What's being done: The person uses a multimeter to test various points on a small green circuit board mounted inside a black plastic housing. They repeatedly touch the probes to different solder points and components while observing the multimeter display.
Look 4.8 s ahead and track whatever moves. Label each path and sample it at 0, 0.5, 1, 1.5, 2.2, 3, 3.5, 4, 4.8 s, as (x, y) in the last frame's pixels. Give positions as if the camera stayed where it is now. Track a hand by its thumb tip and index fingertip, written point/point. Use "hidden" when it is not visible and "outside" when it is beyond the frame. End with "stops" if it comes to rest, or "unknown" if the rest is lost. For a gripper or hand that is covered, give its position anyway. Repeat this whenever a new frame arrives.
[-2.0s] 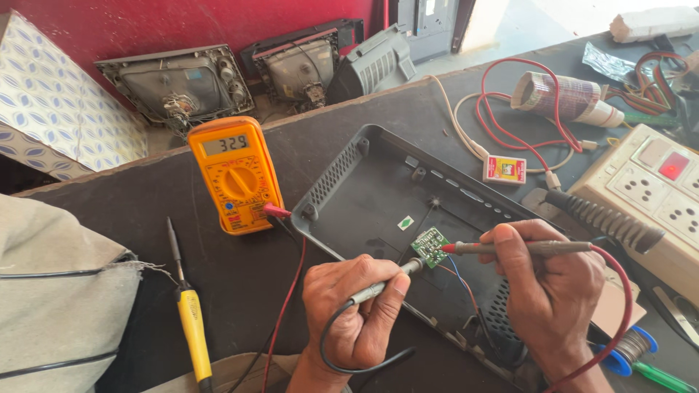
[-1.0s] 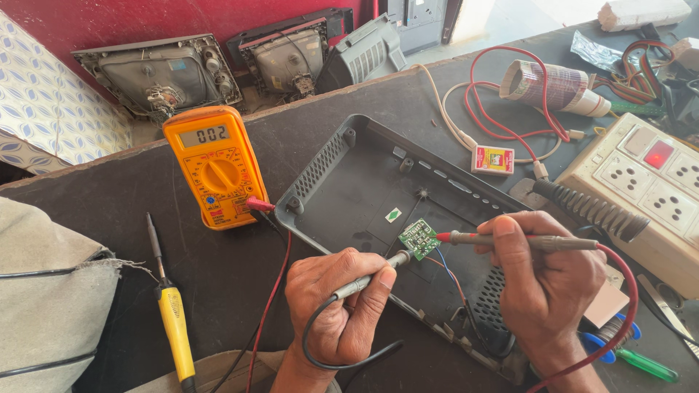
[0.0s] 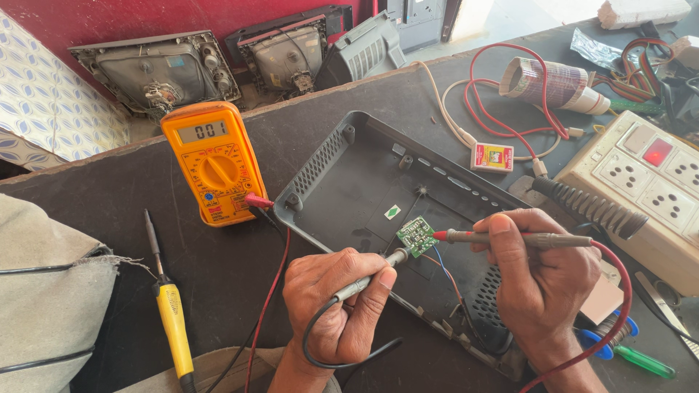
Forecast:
red-tipped gray multimeter probe: (513, 238) (515, 238) (514, 239) (513, 239) (497, 240) stops
gray multimeter probe with black lead: (370, 276) (371, 277) (370, 277) (370, 278) (370, 278) (374, 282) (355, 274) (357, 276) (363, 272)
left hand: (389, 265)/(385, 272) (389, 266)/(384, 271) (389, 266)/(384, 271) (388, 268)/(384, 272) (390, 269)/(383, 273) (391, 274)/(384, 276) (369, 262)/(366, 269) (372, 262)/(369, 271) (379, 260)/(375, 267)
right hand: (502, 216)/(486, 222) (503, 218)/(487, 225) (501, 217)/(486, 226) (501, 217)/(484, 225) (480, 221)/(472, 223) (479, 218)/(471, 223) (484, 216)/(473, 222) (483, 216)/(472, 222) (478, 220)/(468, 226)

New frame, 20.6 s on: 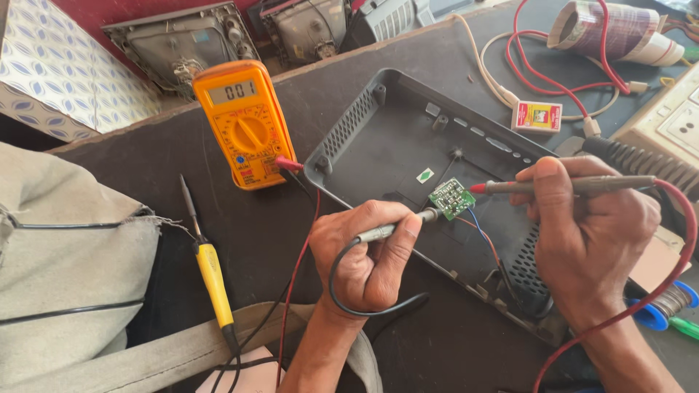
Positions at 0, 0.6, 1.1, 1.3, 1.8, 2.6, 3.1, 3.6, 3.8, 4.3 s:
red-tipped gray multimeter probe: (562, 186) (562, 186) (561, 185) (560, 186) (561, 185) (546, 189) (545, 188) (539, 187) (542, 187) (545, 193)
right hand: (548, 161)/(532, 178) (546, 161)/(527, 178) (546, 157)/(528, 174) (545, 158)/(527, 175) (547, 156)/(529, 173) (525, 167)/(516, 175) (525, 168)/(513, 177) (525, 166)/(514, 174) (522, 166)/(514, 174) (524, 174)/(516, 183)

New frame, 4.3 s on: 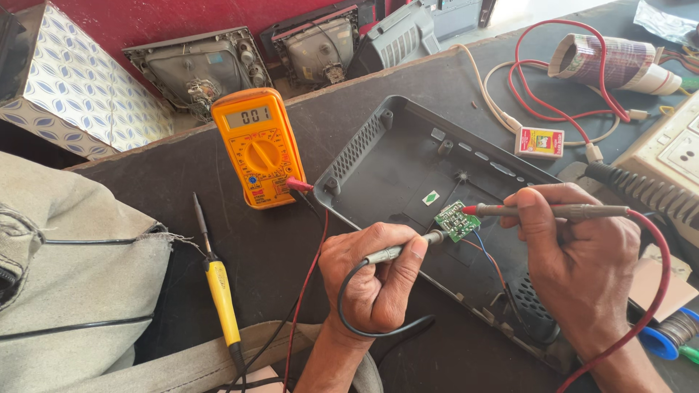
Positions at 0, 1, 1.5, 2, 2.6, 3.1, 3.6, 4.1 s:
red-tipped gray multimeter probe: (544, 211) (512, 133) (512, 143) (513, 173) (554, 227) (602, 208) (616, 198) (600, 169)
gray multimeter probe with black lead: (404, 248) (403, 192) (401, 193) (393, 227) (391, 224) (346, 246) (349, 251) (349, 252)
small green circuit board: (458, 221) (458, 221) (458, 221) (458, 221) (458, 221) (463, 212) (469, 218) (482, 203)
left hand: (417, 235)/(416, 244) (415, 182)/(412, 193) (407, 187)/(405, 191) (400, 207)/(401, 216) (401, 216)/(398, 217) (360, 229)/(356, 231) (360, 238)/(355, 239) (358, 242)/(355, 239)
right hand: (523, 192)/(516, 200) (497, 118)/(495, 135) (499, 129)/(498, 144) (496, 153)/(495, 161) (502, 268)/(524, 223) (539, 232)/(567, 200) (552, 221)/(594, 197) (538, 184)/(583, 159)

